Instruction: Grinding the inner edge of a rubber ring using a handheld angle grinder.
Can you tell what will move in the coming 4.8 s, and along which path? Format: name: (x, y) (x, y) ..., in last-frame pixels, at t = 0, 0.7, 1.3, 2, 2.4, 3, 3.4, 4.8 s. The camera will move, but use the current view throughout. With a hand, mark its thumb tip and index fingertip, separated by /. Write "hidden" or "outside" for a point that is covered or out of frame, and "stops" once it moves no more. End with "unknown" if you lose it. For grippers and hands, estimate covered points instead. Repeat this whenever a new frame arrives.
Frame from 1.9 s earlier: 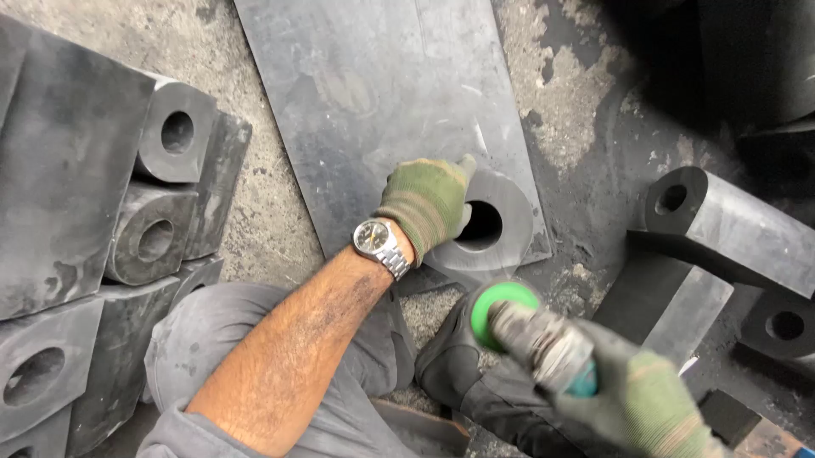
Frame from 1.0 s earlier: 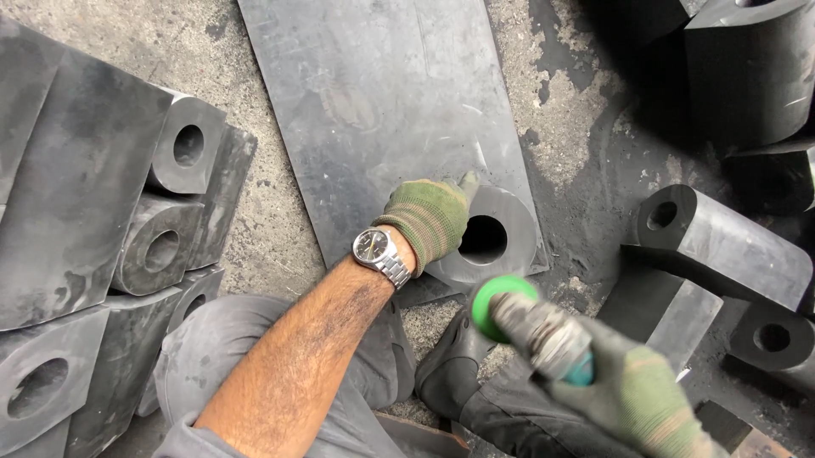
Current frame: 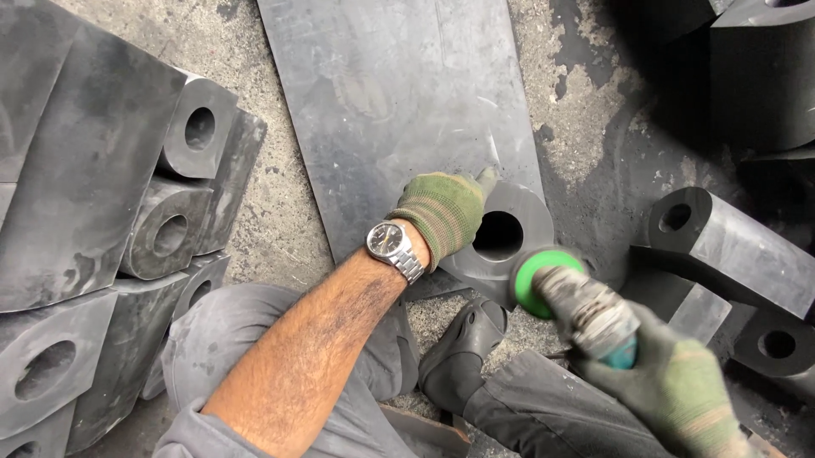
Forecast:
teal angle grinder with green disc: (585, 312) (577, 328) (553, 351) (554, 355) (540, 345) (580, 311) (586, 305) (563, 319)
dark teardrop-shaped rubber ring block: (497, 235) (495, 236) (490, 235) (491, 236) (489, 238) (505, 237) (512, 235) (513, 240)
left hand: (466, 204)/(484, 172) (462, 210)/(485, 168) (457, 210)/(479, 169) (460, 206)/(480, 168) (464, 198)/(473, 178) (463, 200)/(459, 205) (463, 203)/(457, 211) (461, 201)/(464, 204)
right hand: (583, 368)/(611, 309) (573, 380)/(603, 324) (562, 403)/(580, 334) (565, 411)/(577, 339) (543, 403)/(560, 334) (575, 365)/(607, 302) (589, 362)/(615, 298) (566, 369)/(592, 304)

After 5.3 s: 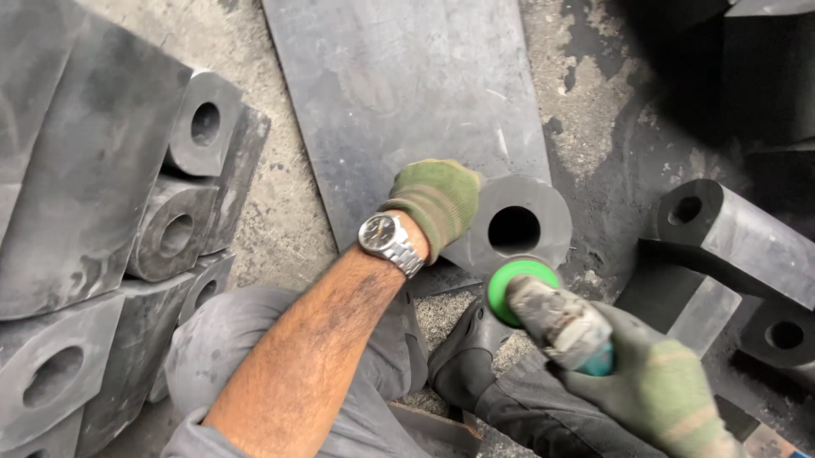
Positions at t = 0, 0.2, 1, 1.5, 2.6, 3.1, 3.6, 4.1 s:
teal angle grinder with green disc: (558, 319) (608, 298) (534, 346) (558, 342) (567, 333) (546, 332) (571, 298) (581, 284)
dark teardrop-shaped rubber ring block: (513, 232) (518, 229) (492, 232) (502, 237) (494, 233) stops
left hand: (460, 192)/(461, 196) (465, 204)/(462, 201) (489, 213)/(508, 172) (493, 215)/(493, 182) (486, 207)/(485, 180) (479, 199)/(483, 186) (468, 197)/(483, 180) (468, 196)/(480, 182)
right hand: (561, 370)/(590, 304) (607, 355)/(641, 292) (550, 398)/(562, 329) (565, 396)/(581, 327) (574, 385)/(598, 322) (550, 388)/(565, 315) (553, 362)/(574, 296) (567, 356)/(592, 295)

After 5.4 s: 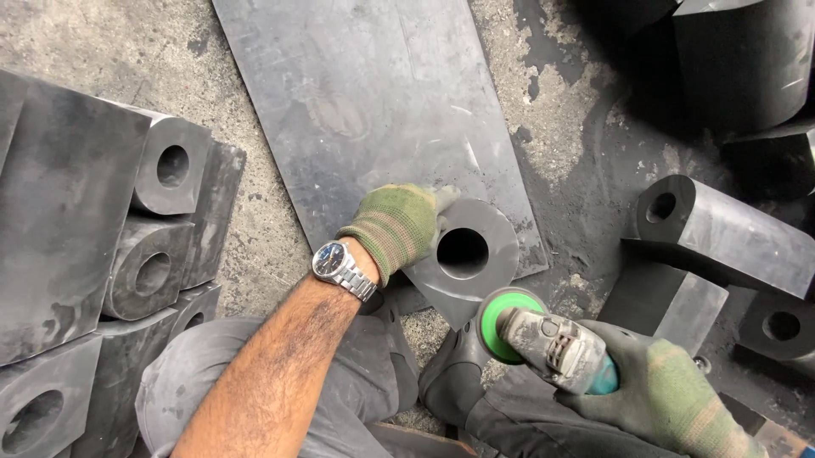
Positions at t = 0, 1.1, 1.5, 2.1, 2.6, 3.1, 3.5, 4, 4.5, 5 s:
teal angle grinder with green disc: (553, 347) (514, 358) (523, 356) (537, 313) (529, 295) (507, 343) (529, 342) (536, 325) (571, 332) (496, 357)
dark teardrop-shaped rubber ring block: (462, 253) (444, 261) (441, 265) (445, 265) (443, 263) (444, 266) (445, 265) (443, 265) (440, 261) (431, 254)
left hand: (442, 218)/(449, 202) (449, 250)/(483, 213) (435, 246)/(443, 213) (409, 240)/(397, 222) (409, 241)/(392, 222) (412, 244)/(395, 222) (412, 244)/(399, 221) (411, 244)/(397, 219) (419, 241)/(408, 217) (440, 239)/(485, 199)
right hand: (565, 397)/(564, 328) (527, 414)/(532, 339) (542, 411)/(547, 329) (538, 363)/(554, 297) (517, 349)/(551, 282) (528, 400)/(524, 313) (542, 399)/(545, 314) (532, 376)/(556, 308) (561, 397)/(577, 316) (508, 409)/(516, 330)

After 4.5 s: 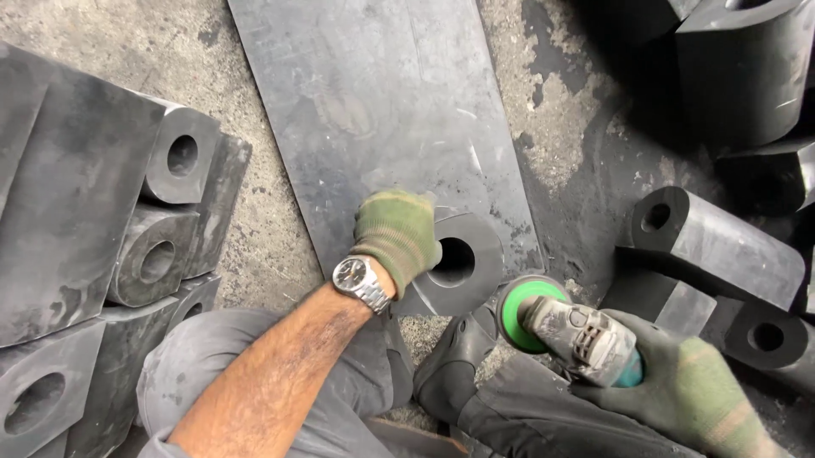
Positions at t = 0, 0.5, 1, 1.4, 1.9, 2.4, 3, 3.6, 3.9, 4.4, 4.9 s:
teal angle grinder with green disc: (576, 336) (500, 358) (476, 362) (513, 338) (493, 363) (481, 365) (517, 318) (487, 343) (511, 307) (494, 338) (511, 350)
left hand: (429, 241)/(419, 216) (452, 239)/(497, 202) (451, 232)/(455, 197) (442, 228)/(449, 197) (433, 226)/(441, 204) (433, 224)/(441, 204) (425, 218)/(444, 200) (424, 215)/(448, 198) (421, 214)/(445, 196) (407, 193)/(414, 194) (402, 195)/(410, 194)
right hand: (564, 399)/(581, 320) (511, 409)/(521, 332) (481, 413)/(499, 325) (509, 383)/(537, 310) (505, 416)/(515, 333) (483, 421)/(503, 339) (500, 406)/(517, 325) (494, 404)/(510, 317) (494, 363)/(530, 289) (497, 398)/(511, 312) (516, 403)/(535, 325)

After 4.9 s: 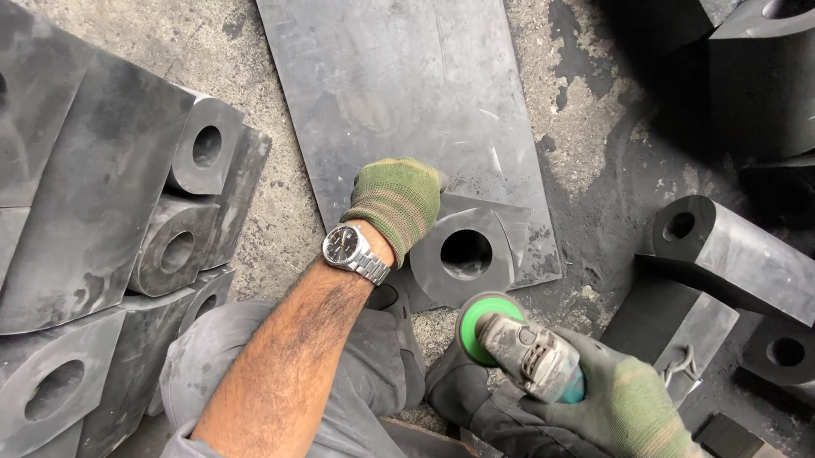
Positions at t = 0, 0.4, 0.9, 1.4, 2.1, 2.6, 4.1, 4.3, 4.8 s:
teal angle grinder with green disc: (527, 352) (530, 361) (529, 356) (546, 340) (517, 350) (521, 337) (560, 311) (541, 337) (560, 319)
left hand: (422, 194)/(428, 193) (447, 233)/(433, 197) (454, 237)/(498, 178) (470, 255)/(520, 214) (465, 221)/(468, 199) (453, 215)/(469, 200) (453, 203)/(470, 193) (447, 208)/(467, 199) (444, 208)/(467, 196)
right hand: (531, 406)/(551, 328) (542, 419)/(556, 333) (541, 415)/(551, 326) (533, 402)/(559, 324) (520, 408)/(533, 332) (514, 386)/(542, 315) (546, 363)/(584, 305) (539, 394)/(558, 320) (549, 376)/(580, 313)

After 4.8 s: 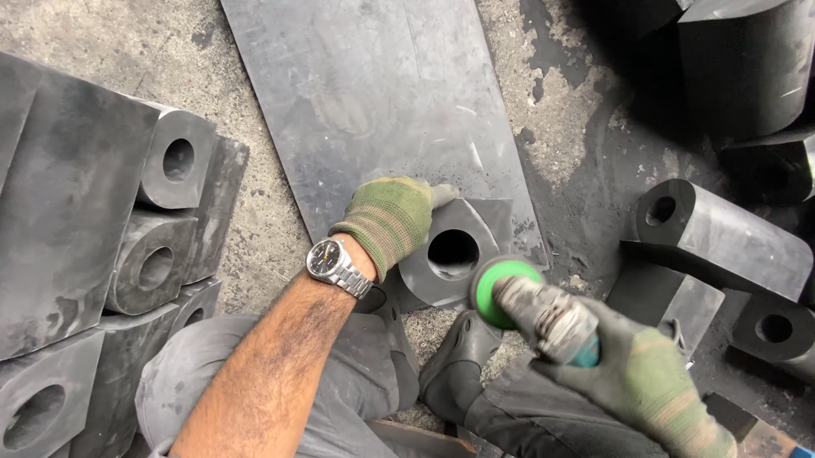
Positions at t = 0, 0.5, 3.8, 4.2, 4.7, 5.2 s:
teal angle grinder with green disc: (545, 316) (549, 328) (507, 412) (515, 389) (530, 356) (508, 341)
right hand: (536, 373)/(565, 307) (543, 383)/(569, 318) outside/(533, 398) (510, 446)/(531, 395) (530, 407)/(533, 375) (505, 403)/(517, 361)

